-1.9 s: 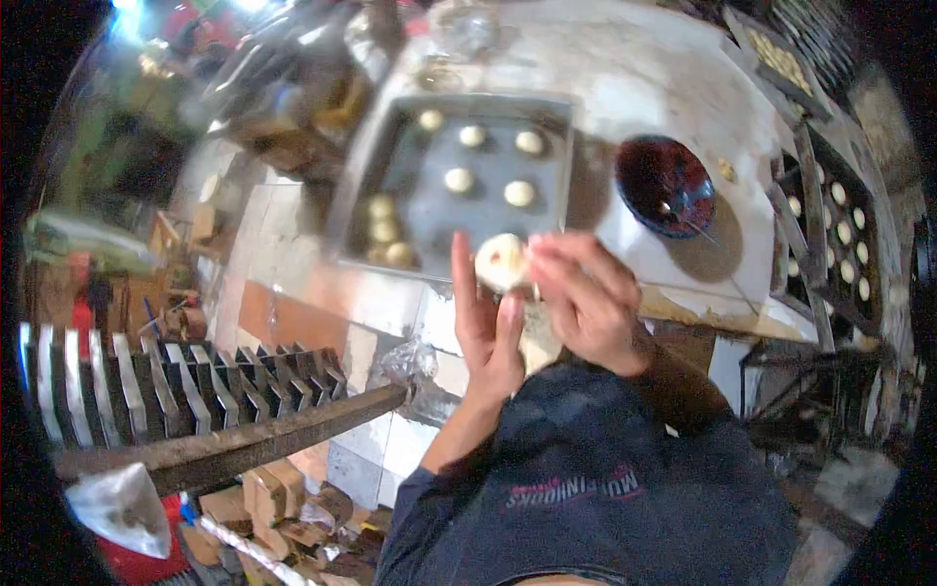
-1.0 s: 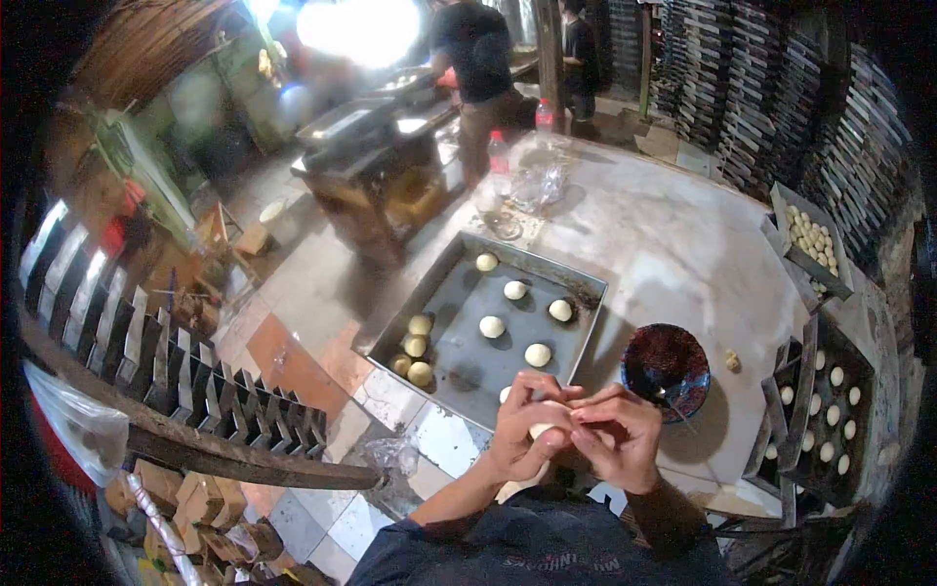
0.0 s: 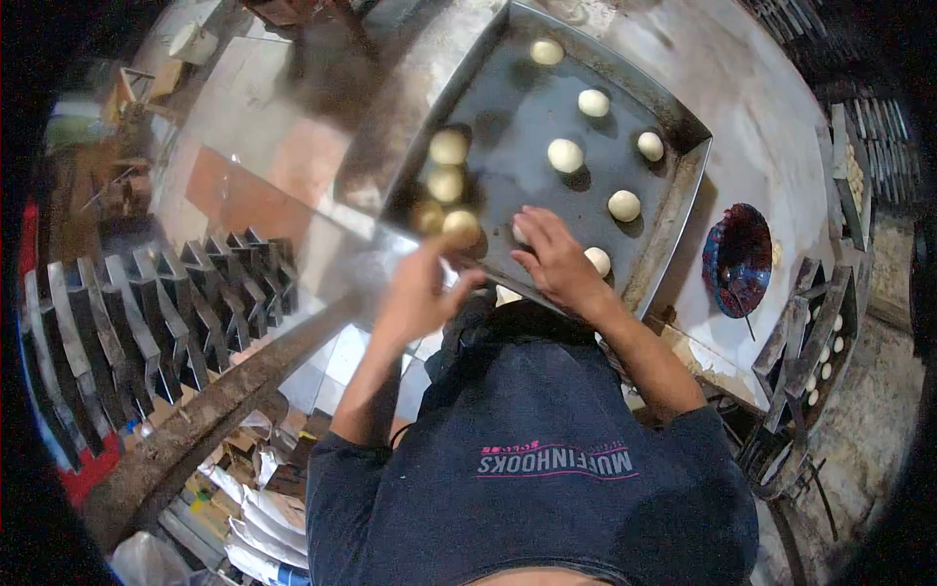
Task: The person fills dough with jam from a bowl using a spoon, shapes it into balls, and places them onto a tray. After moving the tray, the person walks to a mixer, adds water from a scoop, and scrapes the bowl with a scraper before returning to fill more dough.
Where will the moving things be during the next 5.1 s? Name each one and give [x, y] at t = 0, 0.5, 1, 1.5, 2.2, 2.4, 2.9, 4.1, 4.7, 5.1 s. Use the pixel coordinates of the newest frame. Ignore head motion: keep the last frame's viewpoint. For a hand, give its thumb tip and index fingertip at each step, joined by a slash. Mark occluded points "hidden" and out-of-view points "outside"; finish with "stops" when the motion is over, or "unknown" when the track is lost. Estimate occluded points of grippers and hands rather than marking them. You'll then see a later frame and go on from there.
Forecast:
metal spoon: [745, 308] [745, 308] [745, 308] [745, 308] [745, 293] [759, 277] [742, 284] [737, 316] stops
dough ball: [461, 229] [587, 256] [724, 296] [642, 392] [698, 328] [707, 317] [706, 287] [619, 485] [647, 477] [728, 410]
left hand: [478, 278]/[467, 229] [503, 244]/[495, 227] [750, 318]/[739, 271] [664, 419]/[667, 396] [718, 336]/[714, 319] [726, 310]/[725, 295] [729, 286]/[719, 277] [620, 518]/[626, 469] [625, 525]/[648, 477] [773, 435]/[766, 342]
right hand: [524, 247]/[522, 216] [612, 276]/[616, 238] [753, 345]/[775, 307] [707, 393]/[672, 364] [748, 306]/[751, 306] [763, 297]/[761, 291] [758, 298]/[749, 298] [647, 507]/[664, 487] [677, 499]/[696, 488] [762, 424]/[774, 403]

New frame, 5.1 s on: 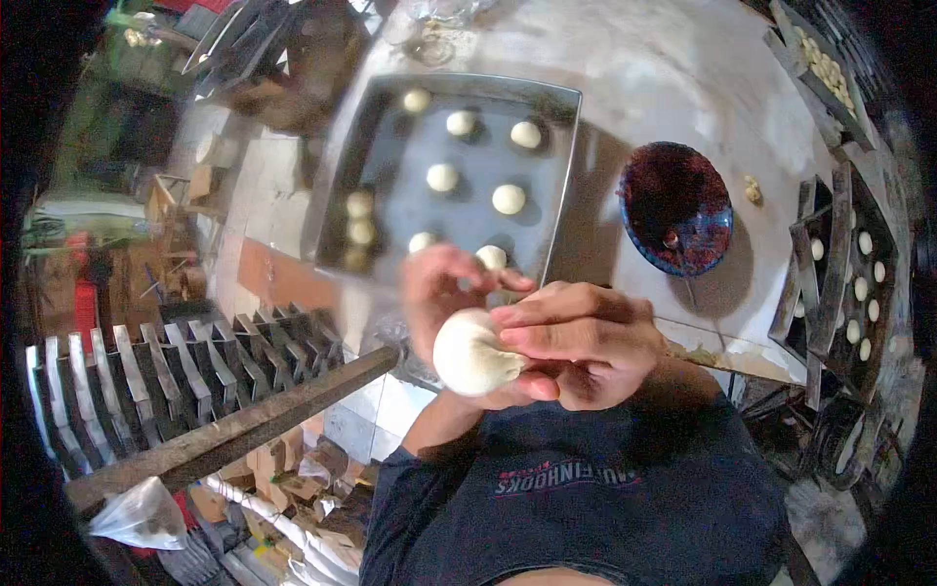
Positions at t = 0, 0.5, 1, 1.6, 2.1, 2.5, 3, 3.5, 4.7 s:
metal spoon: [684, 270] [684, 270] [684, 270] [684, 270] [684, 270] [684, 270] [684, 270] [684, 270] [676, 240]
dough ball: [473, 352] [388, 247] [385, 173] stops
dough ball: [416, 101] [416, 101] [416, 101] [515, 273] [774, 312] [741, 325] [536, 433] [523, 412] [620, 226]
dough ball: [360, 231] [360, 231] [360, 231] [373, 233] [583, 214] [592, 225] [600, 236] stops
dough ball: [356, 259] [356, 259] [356, 246] [357, 231] [539, 196] [559, 223] [579, 251] stops
left hand: [553, 388]/[439, 249] [427, 247]/[424, 235] [355, 243]/[345, 222] [375, 241]/[363, 228] [579, 239]/[567, 208] [666, 285]/[656, 245] [560, 476]/[526, 383] [506, 420]/[538, 399] [630, 214]/[624, 197]
right hand: [518, 367]/[515, 331] [365, 249]/[351, 232] [384, 160]/[380, 130] [514, 275]/[496, 263] [781, 313]/[785, 301] [744, 345]/[758, 310] [548, 433]/[550, 413] [535, 400]/[535, 383] [709, 242]/[700, 254]

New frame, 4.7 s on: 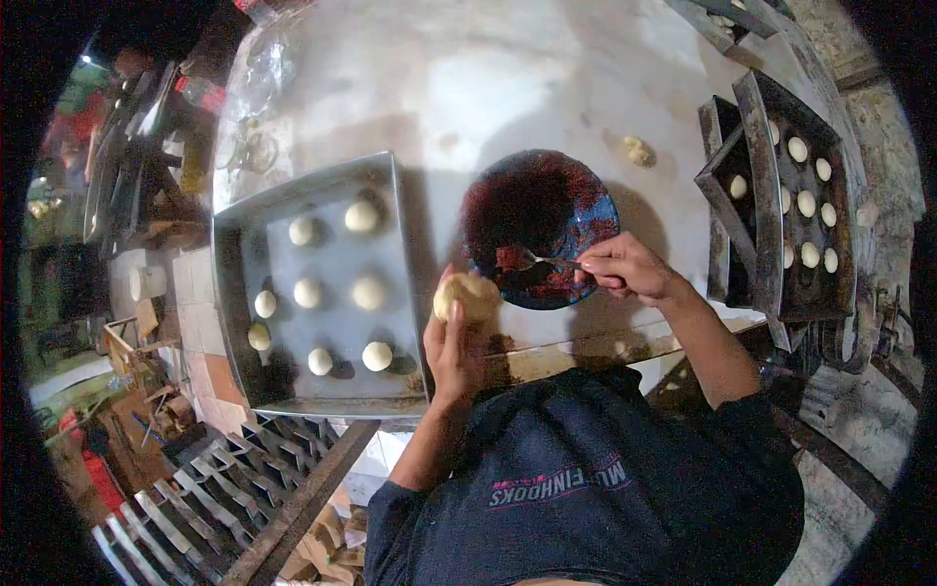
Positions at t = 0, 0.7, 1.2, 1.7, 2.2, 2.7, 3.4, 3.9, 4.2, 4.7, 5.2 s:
metal spoon: [553, 261] [495, 314] [569, 290] stops
dough ball: [466, 299] [440, 358] [341, 564] [329, 548] [248, 496] [250, 381] [254, 256] [258, 247] stops
dough ball: [259, 337] [259, 337] [259, 337] [259, 337] [259, 337] [259, 337] [259, 337] [265, 338] [343, 347] [326, 494] [416, 461]
left hand: [460, 298]/[460, 266] [415, 356]/[415, 309] [358, 567]/[320, 513] [359, 525]/[307, 514] [288, 519]/[239, 461] [266, 352]/[269, 365] [249, 358]/[256, 347] [271, 333]/[257, 335] [358, 372]/[284, 321] [339, 509]/[317, 466] [397, 449]/[427, 433]
right hand: [583, 263]/[578, 277] [486, 347]/[485, 326] [361, 554]/[355, 556] [346, 546]/[335, 539] [305, 494]/[277, 487] [252, 388]/[243, 372] [266, 273]/[248, 248] [303, 313]/[293, 287] [342, 367]/[326, 319] [319, 485]/[318, 475] [402, 445]/[412, 429]

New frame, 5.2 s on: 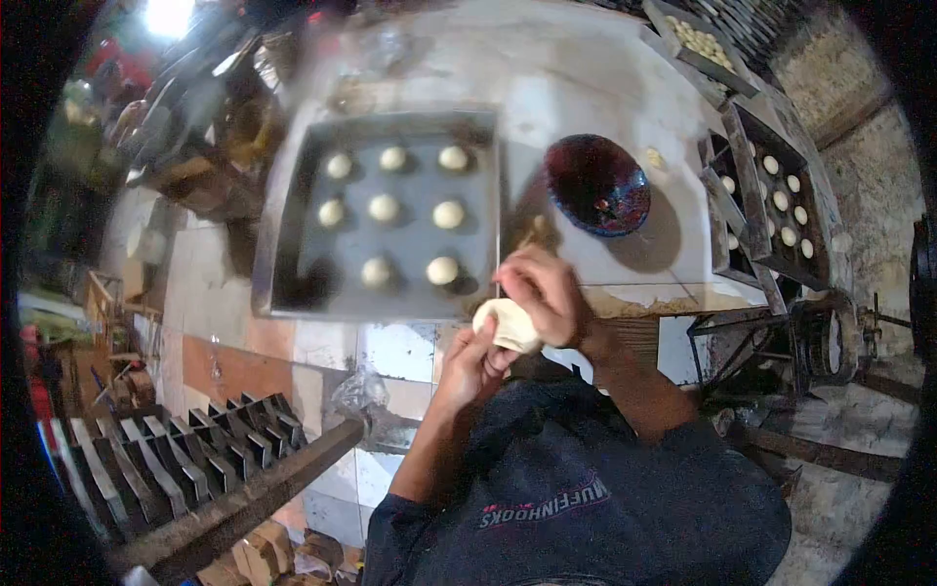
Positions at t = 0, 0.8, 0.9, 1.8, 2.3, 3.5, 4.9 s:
metal spoon: [621, 220] [602, 184] [599, 192] [607, 211] [625, 219] stops
dough ball: [505, 324] [578, 243] [580, 241] [542, 201] [458, 258] [482, 210] [320, 268]
left hand: [482, 316]/[509, 311] [577, 230]/[582, 231] [580, 227]/[586, 227] [538, 180]/[543, 180] [503, 289]/[438, 243] [528, 211]/[434, 170] [265, 294]/[258, 291]
right hand: [518, 266]/[517, 271] [625, 195]/[615, 185] [620, 198]/[607, 184] [631, 225]/[621, 209] [478, 285]/[484, 248] [528, 221]/[530, 190] [463, 174]/[462, 163]

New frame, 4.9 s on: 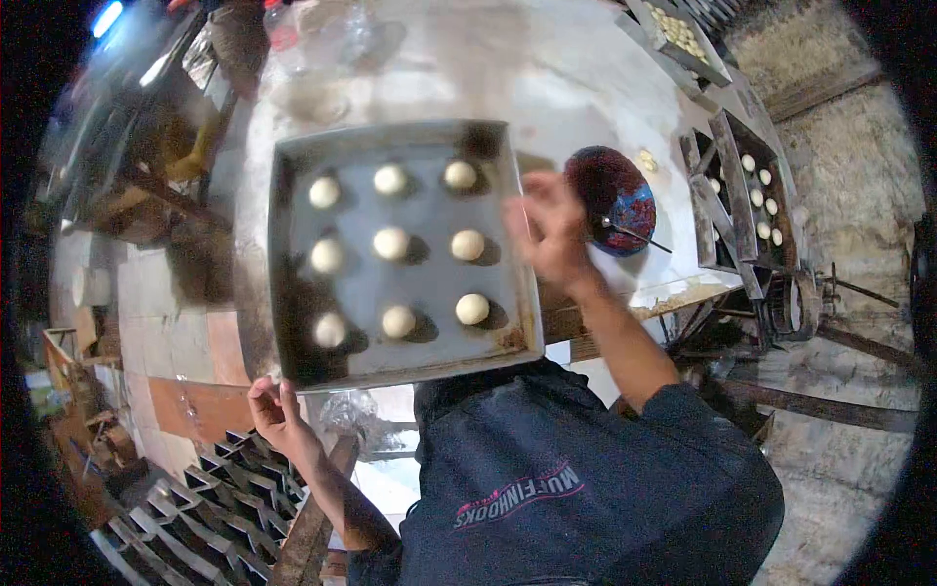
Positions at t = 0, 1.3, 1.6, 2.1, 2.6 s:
metal baking tray: [398, 252] [398, 252] [399, 252] [526, 195] [765, 200]
left hand: [283, 380]/[272, 377] [269, 370]/[257, 371] [290, 302]/[276, 287] [321, 268]/[303, 238] [714, 129]/[719, 118]
right hand: [513, 219]/[510, 205] [458, 299]/[435, 274] [527, 289]/[545, 243] [678, 257]/[707, 203] [809, 274]/[826, 257]

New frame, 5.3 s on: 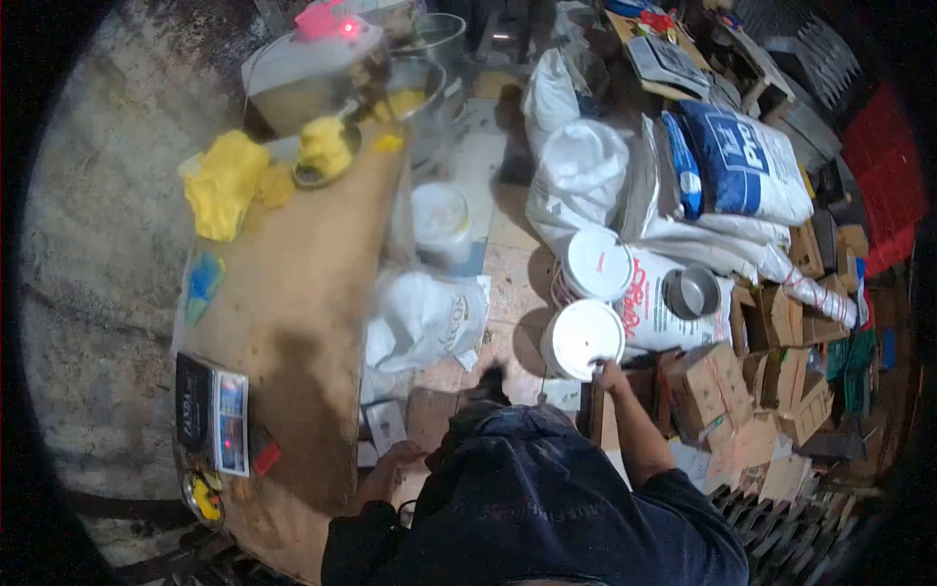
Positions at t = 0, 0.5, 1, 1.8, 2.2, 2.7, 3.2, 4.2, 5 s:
left hand: [426, 450]/[425, 439] [472, 235]/[464, 239] [456, 188]/[457, 192] [486, 131]/[482, 133] [510, 107]/[508, 111] [539, 94]/[539, 97] [506, 83]/[507, 86] [525, 75]/[528, 82] [530, 72]/[531, 77]
right hand: [594, 368]/[593, 361] [620, 317]/[622, 321] [565, 48]/[567, 53] outside outside [446, 62]/[446, 65] [454, 46]/[454, 47] stops

